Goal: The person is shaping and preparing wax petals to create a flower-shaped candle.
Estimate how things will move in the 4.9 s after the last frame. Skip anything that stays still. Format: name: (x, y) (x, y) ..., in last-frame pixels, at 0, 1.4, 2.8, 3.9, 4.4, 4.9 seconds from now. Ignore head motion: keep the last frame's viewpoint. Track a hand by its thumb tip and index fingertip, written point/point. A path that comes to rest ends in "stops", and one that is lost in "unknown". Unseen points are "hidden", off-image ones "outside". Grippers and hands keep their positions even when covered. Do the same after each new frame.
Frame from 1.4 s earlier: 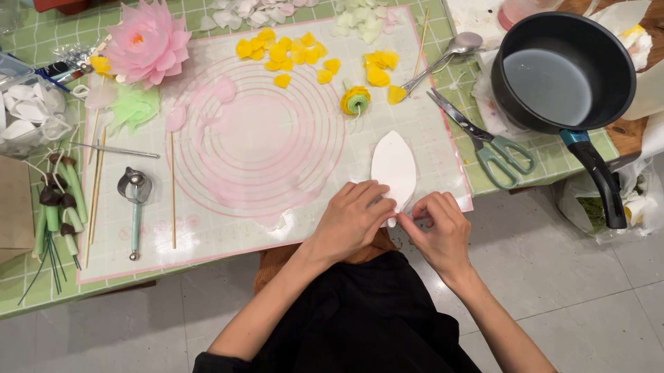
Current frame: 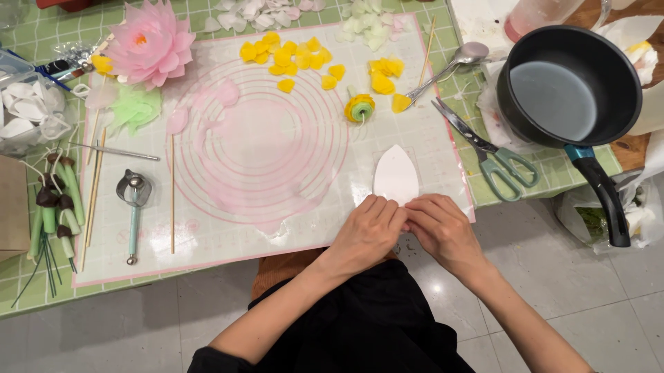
left hand: (396, 223)/(395, 217) (386, 203)/(396, 195) (379, 202)/(393, 190) (380, 191)/(392, 181) (380, 189)/(392, 182) (388, 187)/(394, 177)
right hand: (411, 225)/(407, 209) (406, 217)/(407, 195) (423, 196)/(409, 185) (415, 195)/(407, 180) (423, 191)/(406, 180) (416, 183)/(404, 176)

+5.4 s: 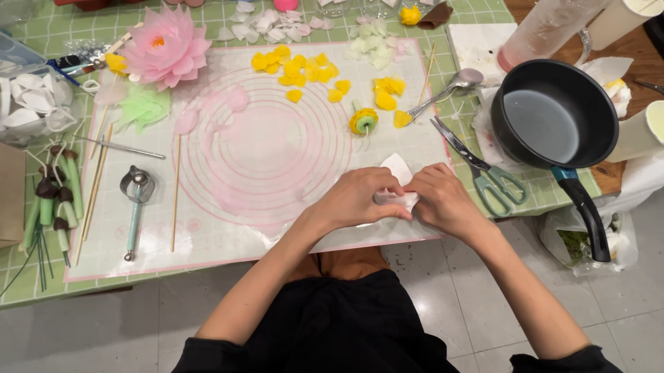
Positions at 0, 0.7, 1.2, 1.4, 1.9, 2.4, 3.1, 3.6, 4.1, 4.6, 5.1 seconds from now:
white silicone petal mold: (399, 186) (399, 200) (396, 199) (397, 198) (377, 187) stops
pale pink wax petal: hidden (399, 204) (408, 202) (464, 188) (366, 198) (331, 200) (326, 201) (327, 196) (342, 195) (353, 187) (357, 187)
ball tool with teal handle: (134, 218) (134, 218) (134, 218) (134, 218) (134, 218) (134, 218) (56, 191) (276, 202) (308, 196) (314, 202) (319, 195)
metal petal cutter: (137, 184) (137, 184) (137, 184) (137, 184) (137, 184) (137, 184) (92, 183) (81, 186) stops
left hand: (406, 222)/(396, 194) (393, 180)/(385, 188) (384, 166)/(378, 172) (393, 198)/(386, 193) (359, 196)/(351, 193) (177, 191)/(159, 180) (31, 205)/(39, 198) (271, 213)/(268, 203) (308, 200)/(304, 198) (318, 207)/(312, 201) (319, 201)/(317, 199)
right hand: (420, 202)/(404, 190) (412, 212)/(417, 205) (426, 208)/(417, 210) (472, 199)/(460, 202) (383, 164)/(337, 162) (357, 155)/(312, 155) (354, 153)/(303, 156) (360, 145)/(302, 147) (379, 148)/(323, 147) (394, 142)/(336, 140) (393, 143)/(337, 146)

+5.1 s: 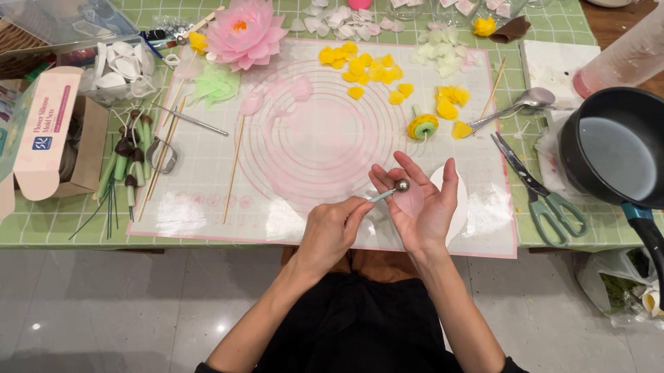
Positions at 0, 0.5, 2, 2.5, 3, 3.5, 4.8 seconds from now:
pale pink wax petal: (410, 199) (416, 204) (415, 208) (406, 206) (389, 203) (366, 210) (355, 224)
ball tool with teal handle: (371, 201) (375, 220) (394, 229) (328, 185) (205, 170) (194, 178) (194, 178)
left hand: (369, 207)/(367, 204) (374, 223)/(369, 216) (382, 235)/(391, 222) (321, 191)/(327, 194) (215, 175)/(197, 162) (355, 194)/(349, 194) (342, 207)/(343, 207)
right hand: (456, 162)/(396, 156) (460, 161)/(397, 155) (475, 166)/(392, 158) (455, 166)/(390, 153) (439, 168)/(382, 147) (388, 177)/(351, 160) (359, 215)/(340, 218)

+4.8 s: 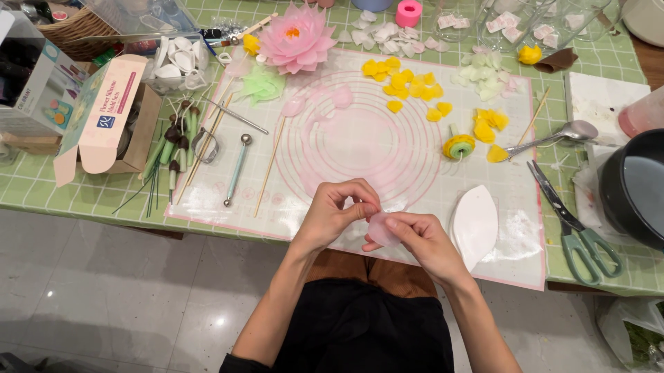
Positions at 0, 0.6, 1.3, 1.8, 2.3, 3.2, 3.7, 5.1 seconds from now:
pale pink wax petal: (383, 229) (377, 196) (268, 105) stops
metal petal cutter: (204, 145) (204, 145) (195, 149) (199, 147) (328, 181) (384, 168) stops
left hand: (373, 210)/(375, 210) (365, 197)/(358, 195) (210, 132)/(196, 119) (227, 150)/(199, 120) (342, 203)/(329, 164) (392, 193)/(386, 156) (386, 189)/(384, 159) (378, 192)/(388, 157)
right hand: (389, 221)/(369, 222) (406, 200)/(393, 188) (457, 201)/(451, 199) (466, 199)/(462, 190) (410, 198)/(408, 188) (396, 180)/(393, 153) (394, 180)/(390, 155) (405, 178)/(398, 156)

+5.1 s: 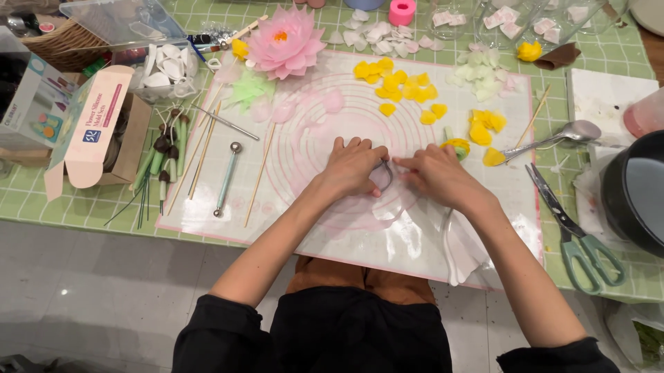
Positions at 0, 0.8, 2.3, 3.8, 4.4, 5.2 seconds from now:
white silicone petal mold: (467, 242) (467, 242) (467, 242) (484, 238) stops
metal petal cutter: (380, 176) (374, 182) (246, 181) (262, 191) stops
pale pink wax petal: (380, 178) (376, 186) hidden (544, 247) (474, 256) hidden
left hand: (375, 198)/(385, 162) (379, 203)/(377, 163) (269, 177)/(251, 157) (477, 274)/(471, 263) (474, 200)/(465, 206) (481, 267)/(472, 263)
right hand: (403, 183)/(396, 160) (400, 178)/(390, 157) (389, 191)/(377, 181) (558, 266)/(560, 250) (482, 275)/(485, 263) (478, 280)/(483, 271)

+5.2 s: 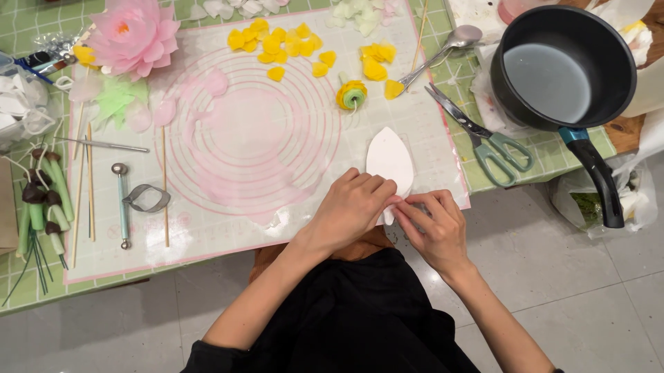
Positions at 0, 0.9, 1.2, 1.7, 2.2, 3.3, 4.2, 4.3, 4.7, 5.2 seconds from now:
left hand: (393, 199)/(384, 198) (385, 226)/(384, 213) (384, 225)/(387, 211) (396, 222)/(390, 199) (379, 205)/(387, 199) (381, 205)/(383, 187) (376, 198)/(384, 173) (371, 188)/(384, 173) (371, 180)/(383, 173) (372, 179)/(385, 170)
right hand: (398, 211)/(399, 201) (418, 208)/(415, 193) (408, 215)/(401, 199) (404, 211)/(401, 197) (401, 214)/(402, 192) (407, 196)/(399, 180) (415, 182)/(398, 169) (415, 181)/(398, 168) (403, 186)/(395, 167) (411, 179)/(396, 166)

